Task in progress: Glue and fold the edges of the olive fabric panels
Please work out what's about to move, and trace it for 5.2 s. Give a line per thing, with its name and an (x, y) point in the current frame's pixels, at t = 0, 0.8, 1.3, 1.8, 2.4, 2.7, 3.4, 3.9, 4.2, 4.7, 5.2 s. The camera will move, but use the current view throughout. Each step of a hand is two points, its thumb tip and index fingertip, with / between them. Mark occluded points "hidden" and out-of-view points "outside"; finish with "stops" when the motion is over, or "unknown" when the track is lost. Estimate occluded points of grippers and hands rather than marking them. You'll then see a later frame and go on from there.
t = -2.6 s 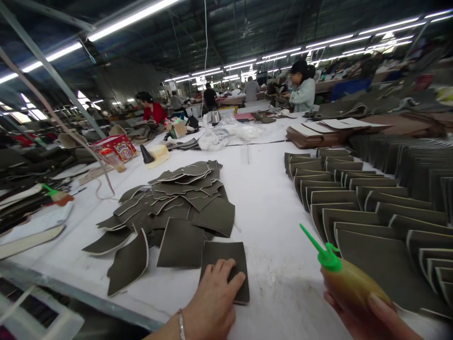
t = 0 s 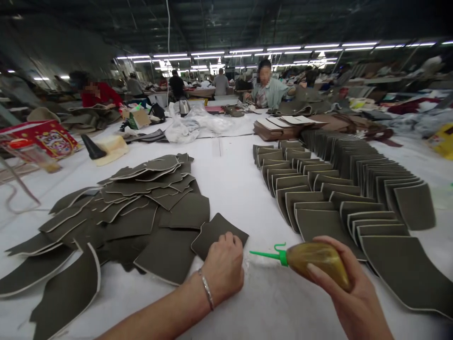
amber glue bottle with green nozzle: (316, 263) (288, 251) (287, 250) (288, 251) (289, 256) (286, 265) (288, 269) (284, 277) (282, 276) (287, 273) (292, 262)
left hand: (235, 266)/(236, 251) (233, 246)/(244, 237) (237, 248)/(244, 238) stops
right hand: (308, 261)/(316, 242) (276, 253)/(284, 231) (275, 253)/(282, 232) (278, 253)/(286, 232) (279, 258)/(287, 237) (276, 263)/(283, 242) (276, 274)/(282, 250) (277, 279)/(282, 254) (276, 278)/(280, 254) (280, 275)/(285, 253) (287, 264)/(293, 244)

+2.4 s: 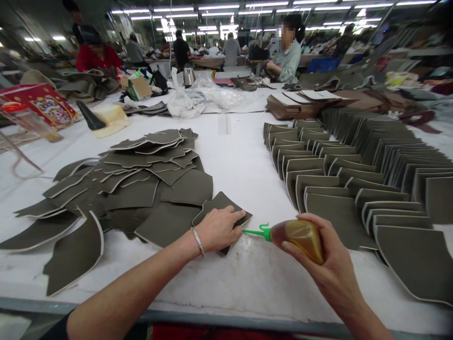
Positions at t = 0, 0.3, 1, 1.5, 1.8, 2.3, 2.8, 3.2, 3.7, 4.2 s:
amber glue bottle with green nozzle: (297, 239) (293, 247) (295, 252) (289, 259) (287, 257) (293, 255) (299, 244) (305, 242) (304, 233) (301, 238)
right hand: (286, 239)/(298, 220) (283, 244)/(292, 224) (282, 254)/(290, 232) (282, 260)/(290, 236) (280, 259)/(287, 235) (285, 256)/(292, 235) (293, 246)/(301, 227) (298, 244)/(307, 227) (297, 235)/(309, 219) (294, 240)/(305, 225)

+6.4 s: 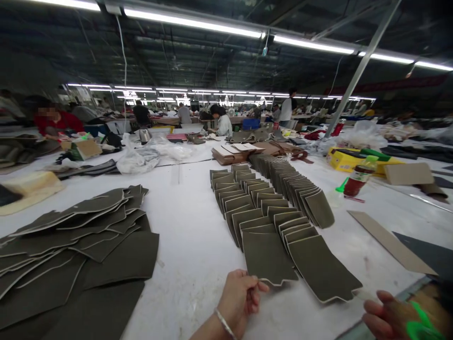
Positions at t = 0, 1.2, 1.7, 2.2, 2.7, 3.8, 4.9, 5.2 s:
amber glue bottle with green nozzle: hidden hidden hidden (288, 285) (268, 289) (247, 280) (228, 278) (229, 279)
olive fabric panel: (124, 259) (132, 256) (186, 296) (181, 287) (173, 279) stops
left hand: (258, 276)/(252, 280) (118, 255)/(110, 230) outside/(183, 339) (187, 323)/(192, 278) (182, 304)/(187, 286) (184, 285)/(190, 283) (186, 283)/(201, 269) (186, 284)/(201, 270)

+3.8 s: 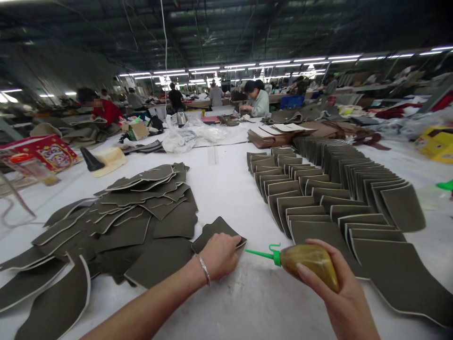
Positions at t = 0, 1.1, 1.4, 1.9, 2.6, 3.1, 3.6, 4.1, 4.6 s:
amber glue bottle with green nozzle: (309, 265) (287, 258) (287, 259) (286, 266) (281, 281) (284, 282) (278, 290) (283, 284) (289, 271)
left hand: (232, 253)/(237, 252) (234, 252)/(246, 243) (234, 252)/(246, 244) (235, 252)/(245, 244) (232, 252)/(246, 240) stops
right hand: (297, 260)/(307, 241) (275, 258)/(281, 238) (275, 261)/(282, 242) (277, 265)/(282, 246) (274, 276)/(281, 256) (272, 287)/(279, 265) (273, 288)/(279, 264) (278, 279)/(284, 257) (281, 274)/(289, 254)

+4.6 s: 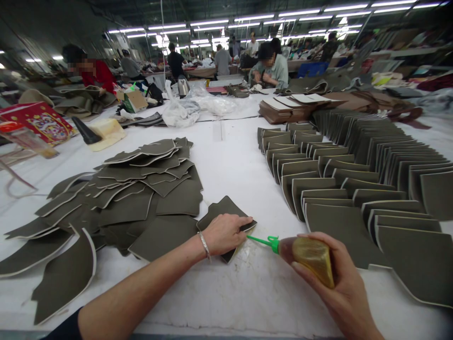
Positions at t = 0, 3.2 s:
olive fabric panel: (226, 227) outside
left hand: (241, 234)/(253, 221) (346, 267)/(333, 255)

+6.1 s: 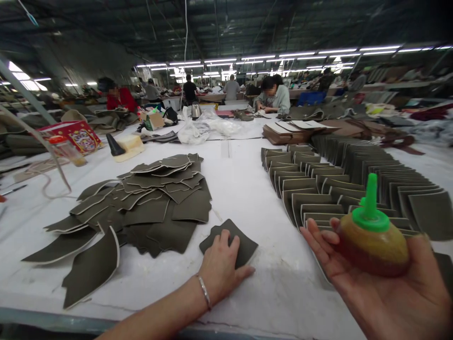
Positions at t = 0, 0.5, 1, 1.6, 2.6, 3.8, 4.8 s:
amber glue bottle with green nozzle: (372, 242) (332, 257) (327, 260) (279, 242) (276, 241) (278, 265) (278, 270)
olive fabric panel: (229, 245) (229, 241) (219, 234) stops
left hand: (251, 273)/(239, 245) (242, 265)/(242, 249) (234, 245)/(238, 238) (233, 238)/(241, 236) (235, 240)/(242, 235) (235, 237)/(243, 232) (237, 237)/(244, 231)
right hand: (405, 230)/(353, 222) (354, 249)/(328, 240) (317, 256)/(329, 234) (267, 245)/(277, 224) (267, 243)/(271, 225) (270, 261)/(277, 242) (272, 273)/(277, 250)

